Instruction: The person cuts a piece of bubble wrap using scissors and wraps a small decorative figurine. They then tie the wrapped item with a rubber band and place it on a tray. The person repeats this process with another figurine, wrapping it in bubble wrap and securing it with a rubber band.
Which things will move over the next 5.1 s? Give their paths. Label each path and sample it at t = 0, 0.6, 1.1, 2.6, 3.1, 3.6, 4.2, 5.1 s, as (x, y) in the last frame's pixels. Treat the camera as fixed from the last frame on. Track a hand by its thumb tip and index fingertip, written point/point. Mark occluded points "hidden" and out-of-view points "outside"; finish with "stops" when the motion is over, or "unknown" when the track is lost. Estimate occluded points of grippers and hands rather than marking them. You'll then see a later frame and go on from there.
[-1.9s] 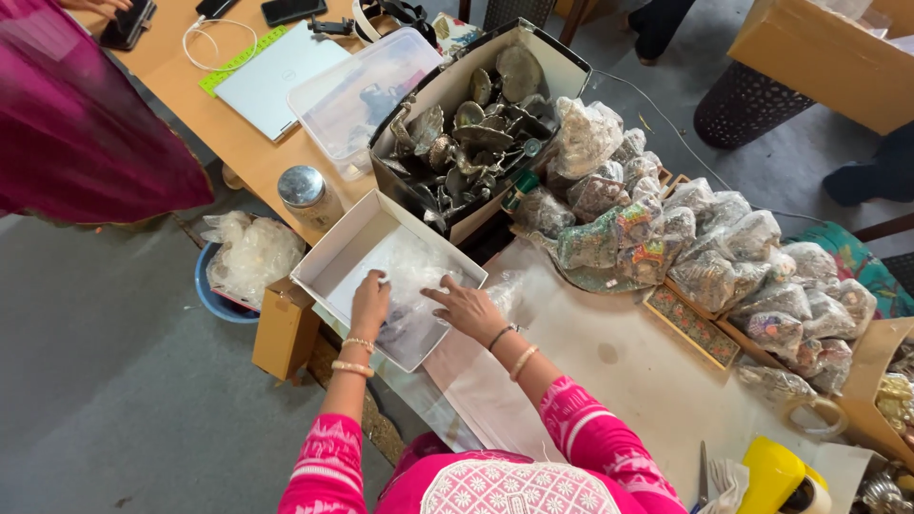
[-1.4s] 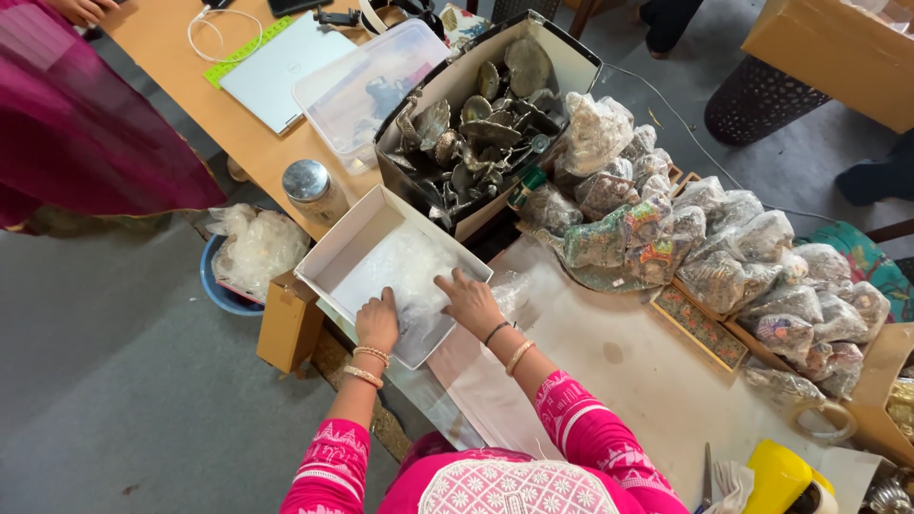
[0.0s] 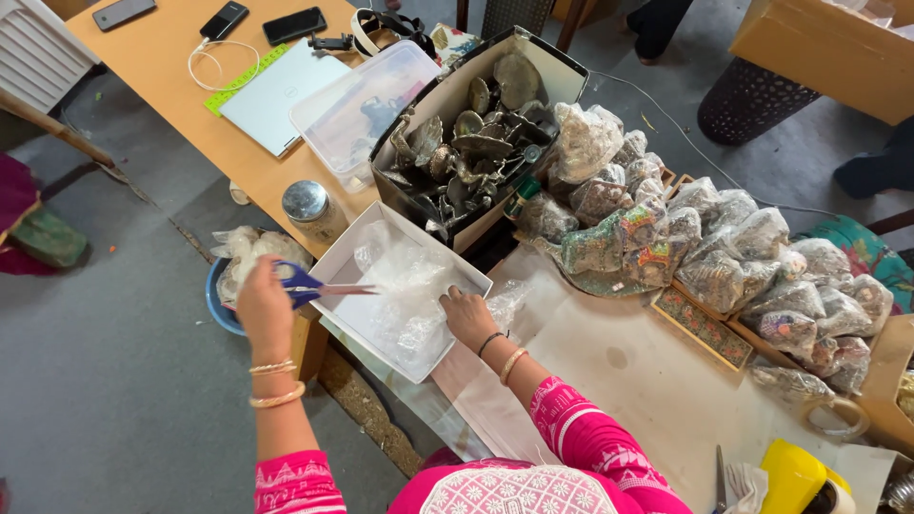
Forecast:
clear bubble wrap sheet: (506, 304) (506, 304) hidden (598, 431) (604, 413) (602, 422) (601, 425) (604, 411)
pile of bubble wrap pieces: (410, 290) (416, 297) (421, 298) (382, 282) stops
blue-handled scissors: (314, 288) (391, 302) (381, 299) stops
left hand: (271, 271)/(278, 259) (372, 298)/(373, 288) (436, 341)/(422, 297) (569, 392)/(568, 384) (562, 367)/(559, 338) (530, 427)/(541, 422) (566, 367)/(565, 362) (550, 431)/(579, 395)
right hand: (452, 311)/(448, 304) (452, 324)/(444, 297) (474, 339)/(475, 311) (659, 425)/(654, 424) (667, 440)/(688, 436) (601, 491)/(608, 487) (674, 443)/(669, 442) (659, 435)/(672, 416)

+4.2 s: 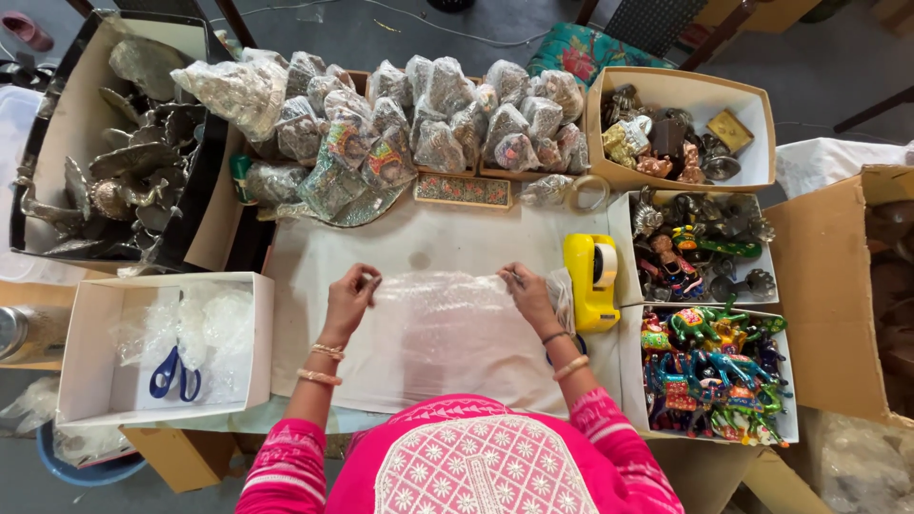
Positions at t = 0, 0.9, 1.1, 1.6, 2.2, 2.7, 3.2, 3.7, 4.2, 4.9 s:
clear bubble wrap sheet: (440, 303) (448, 287) (437, 289) (405, 272) (396, 271) stops
blue-handled scissors: (577, 344) (577, 344) (577, 344) (550, 320) (515, 354) (478, 317) (478, 316) (508, 348) (490, 346) (491, 348)
left hand: (381, 281)/(378, 277) (418, 335)/(421, 290) (415, 319)/(415, 280) (409, 331)/(416, 320) (459, 324)/(451, 284) stops
right hand: (502, 272)/(501, 274) (501, 272)/(499, 251) (524, 284)/(525, 279) (550, 358)/(561, 338) (516, 387)/(534, 361) (480, 347)/(503, 327) (481, 339)/(503, 331) (509, 373)/(528, 366) (491, 369)/(507, 365) (491, 368)/(507, 364)

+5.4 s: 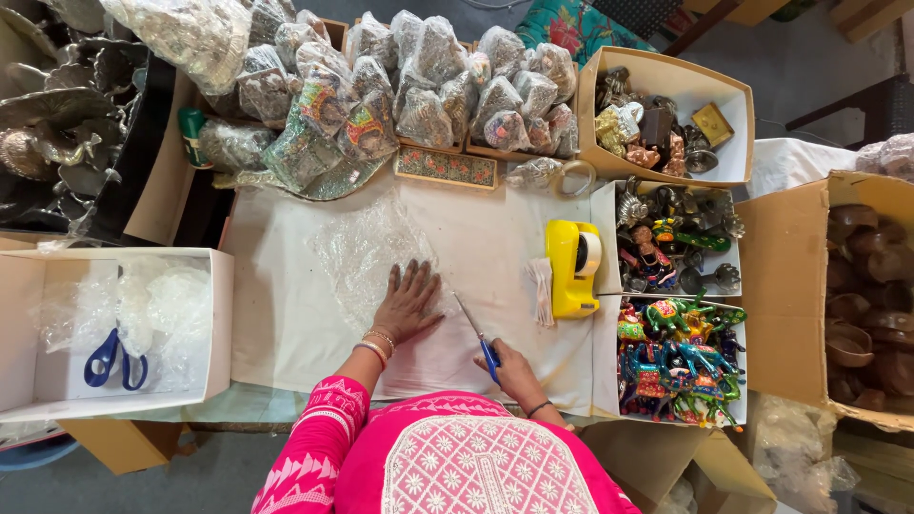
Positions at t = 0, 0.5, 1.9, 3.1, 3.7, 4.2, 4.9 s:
clear bubble wrap sheet: (377, 260) (377, 260) (377, 260) (377, 260) (386, 267) (398, 277) (435, 260)
blue-handled scissors: (483, 343) (483, 339) (486, 343) (490, 330) (519, 309) (528, 313) (537, 317)
left hand: (443, 315)/(435, 274) (443, 313)/(435, 273) (443, 311)/(436, 270) (443, 311)/(436, 271) (439, 288)/(429, 262) (402, 307)/(396, 269) (435, 313)/(439, 276)
right hand: (475, 360)/(494, 356) (474, 357)/(492, 355) (479, 360)/(495, 358) (482, 351)/(505, 347) (510, 331)/(530, 318) (533, 345)/(543, 320) (535, 354)/(531, 347)

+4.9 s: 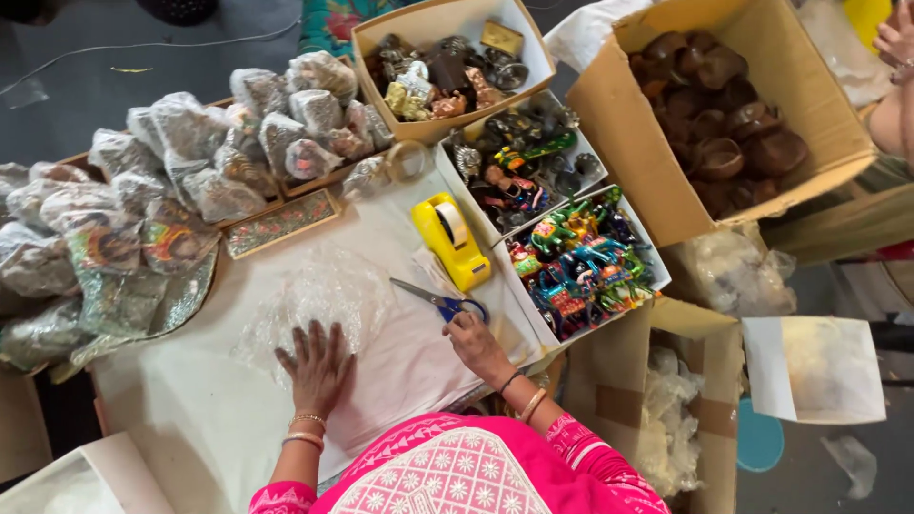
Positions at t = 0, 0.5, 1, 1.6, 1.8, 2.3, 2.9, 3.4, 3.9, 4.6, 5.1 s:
green painted animal figurine: (626, 296) (626, 296) (633, 288) (638, 286) (642, 283) (666, 290) (657, 310) (500, 305) (341, 308) (339, 313) (346, 318)
left hand: (353, 356)/(335, 323) (353, 356)/(335, 321) (352, 352)/(334, 319) (353, 353)/(336, 319) (352, 353)/(335, 320) (353, 354)/(336, 322) (351, 356)/(333, 322) (353, 354)/(329, 321) (340, 361)/(318, 341) (346, 343)/(317, 309) (341, 341)/(319, 309)
right hand: (454, 337)/(447, 333) (482, 326)/(485, 319) (633, 279)/(657, 274) (662, 284)/(665, 283) (675, 288)/(679, 285) (707, 309)/(713, 306) (683, 325)/(672, 319) (523, 284)/(523, 275) (364, 287)/(362, 288) (418, 292)/(409, 275) (445, 268)/(438, 260)

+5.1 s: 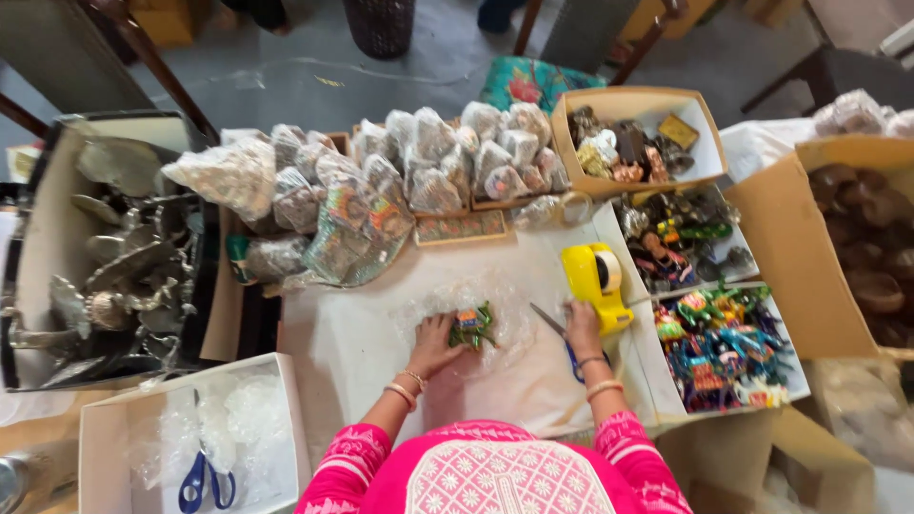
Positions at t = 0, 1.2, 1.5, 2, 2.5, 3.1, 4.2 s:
clear bubble wrap sheet: (464, 326) (464, 326) (464, 326) (464, 326) (461, 315) (460, 320) (449, 341)
bundle of white ties: (568, 308) (464, 324) (470, 333) (594, 319) (580, 336) stops
left hand: (464, 346)/(456, 310) (467, 347)/(463, 314) (467, 348)/(464, 314) (469, 348)/(465, 314) (469, 352)/(461, 313) (470, 358)/(462, 315) (412, 326)/(404, 324)
right hand: (570, 313)/(566, 304) (482, 341)/(477, 333) (492, 355)/(484, 348) (608, 347)/(609, 327) (514, 315)/(516, 297) (506, 331)/(518, 304) (466, 340)/(458, 319)

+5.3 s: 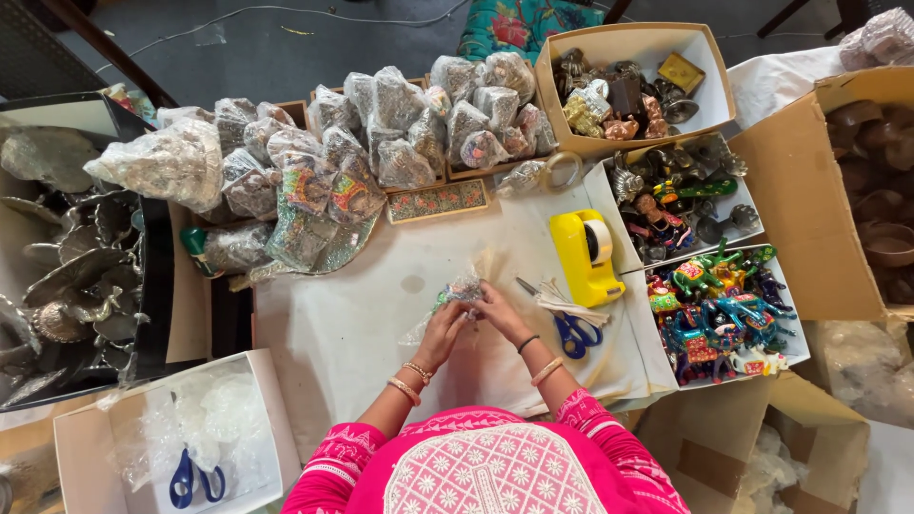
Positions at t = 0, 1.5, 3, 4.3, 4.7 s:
clear bubble wrap sheet: (457, 297) (462, 297) (467, 312) stops
green painted animal figurine: (457, 296) (457, 296) (466, 306) stops

